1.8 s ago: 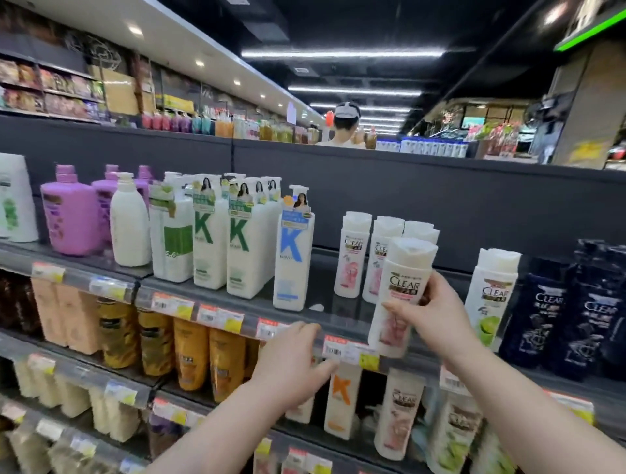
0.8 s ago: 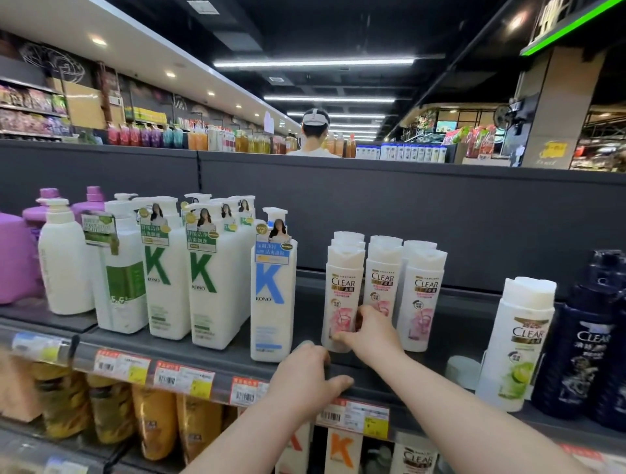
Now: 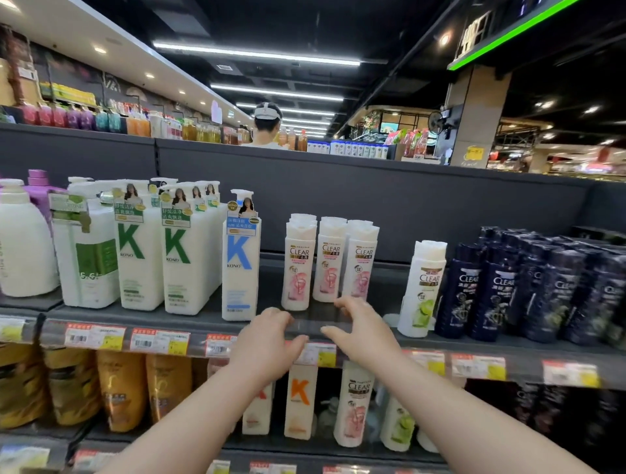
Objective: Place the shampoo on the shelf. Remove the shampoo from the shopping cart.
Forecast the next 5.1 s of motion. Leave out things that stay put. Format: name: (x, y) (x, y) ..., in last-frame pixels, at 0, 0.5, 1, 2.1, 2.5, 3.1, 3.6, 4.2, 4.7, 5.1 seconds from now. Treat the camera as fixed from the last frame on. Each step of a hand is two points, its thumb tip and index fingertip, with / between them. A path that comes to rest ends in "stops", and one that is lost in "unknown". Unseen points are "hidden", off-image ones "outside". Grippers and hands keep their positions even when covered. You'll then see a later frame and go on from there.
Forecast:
left hand: (309, 329)/(298, 310) outside unknown
right hand: (321, 323)/(330, 295) outside unknown

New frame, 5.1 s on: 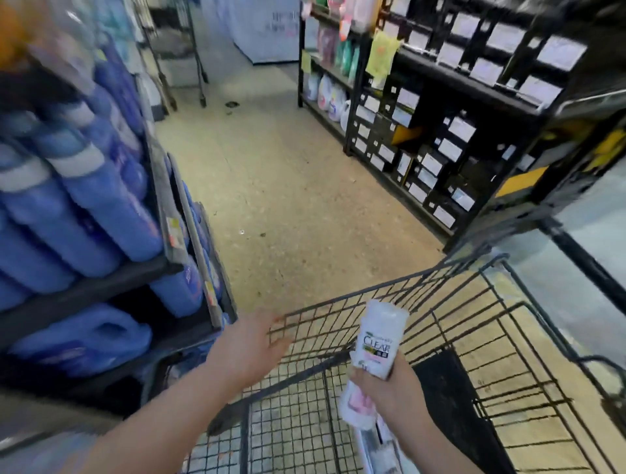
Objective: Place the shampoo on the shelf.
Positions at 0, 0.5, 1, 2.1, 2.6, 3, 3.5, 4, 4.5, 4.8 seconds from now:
white and pink Clear shampoo bottle: (373, 364) (124, 349) hidden hidden hidden hidden hidden hidden hidden hidden
left hand: (293, 332)/(286, 309) outside unknown
right hand: (347, 372)/(360, 355) (110, 367)/(141, 333) unknown

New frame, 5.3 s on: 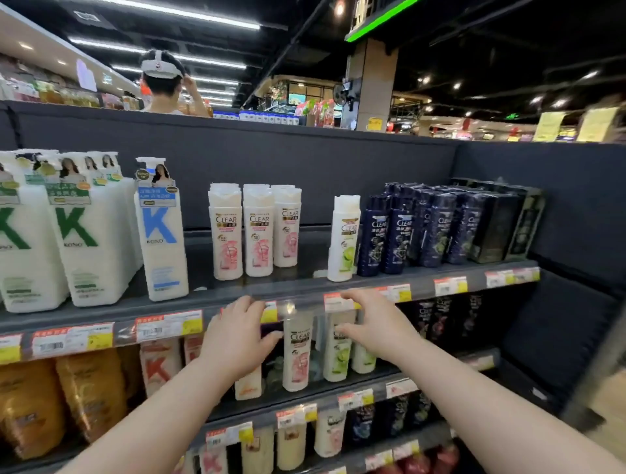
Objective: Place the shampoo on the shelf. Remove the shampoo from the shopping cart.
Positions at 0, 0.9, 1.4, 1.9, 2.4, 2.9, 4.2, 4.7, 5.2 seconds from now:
left hand: (283, 324)/(268, 296) outside outside outside outside outside outside outside outside
right hand: (334, 321)/(338, 287) outside outside outside outside outside outside outside outside

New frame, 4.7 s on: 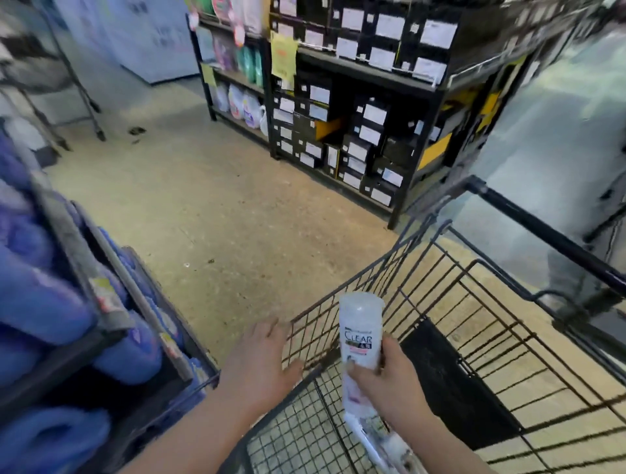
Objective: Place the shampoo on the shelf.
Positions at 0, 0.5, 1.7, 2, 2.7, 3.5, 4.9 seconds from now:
white and pink Clear shampoo bottle: (360, 354) outside hidden hidden hidden hidden hidden
left hand: (306, 347)/(292, 308) outside unknown
right hand: (345, 363)/(358, 343) outside/(50, 469) unknown

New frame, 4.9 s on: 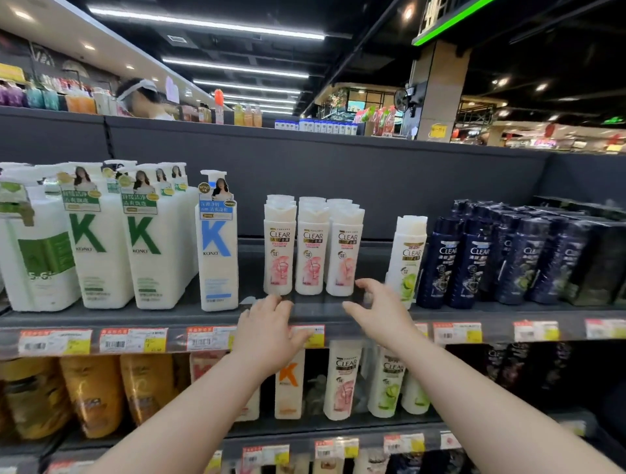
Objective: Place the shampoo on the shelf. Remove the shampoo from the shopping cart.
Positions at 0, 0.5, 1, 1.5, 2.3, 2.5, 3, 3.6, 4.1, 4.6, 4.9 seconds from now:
left hand: (313, 322)/(293, 297) outside unknown
right hand: (343, 298)/(355, 273) outside unknown

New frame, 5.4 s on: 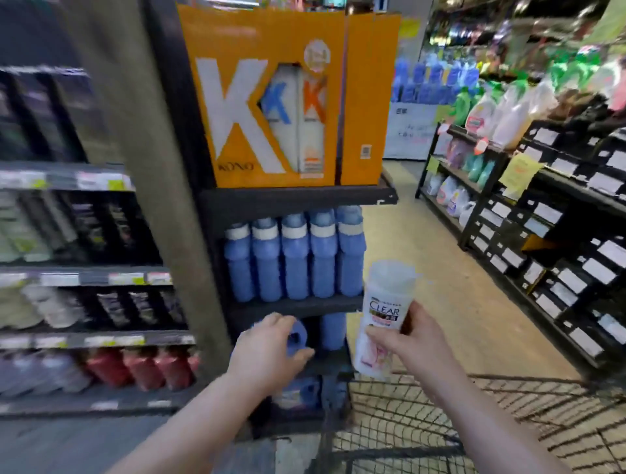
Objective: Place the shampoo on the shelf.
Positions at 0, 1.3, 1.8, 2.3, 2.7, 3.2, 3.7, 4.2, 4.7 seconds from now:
white and pink Clear shampoo bottle: (383, 319) outside outside outside outside outside outside outside hidden
left hand: (314, 345)/(298, 311) outside outside outside outside outside outside outside outside
right hand: (367, 332)/(380, 312) outside outside outside outside outside outside outside outside

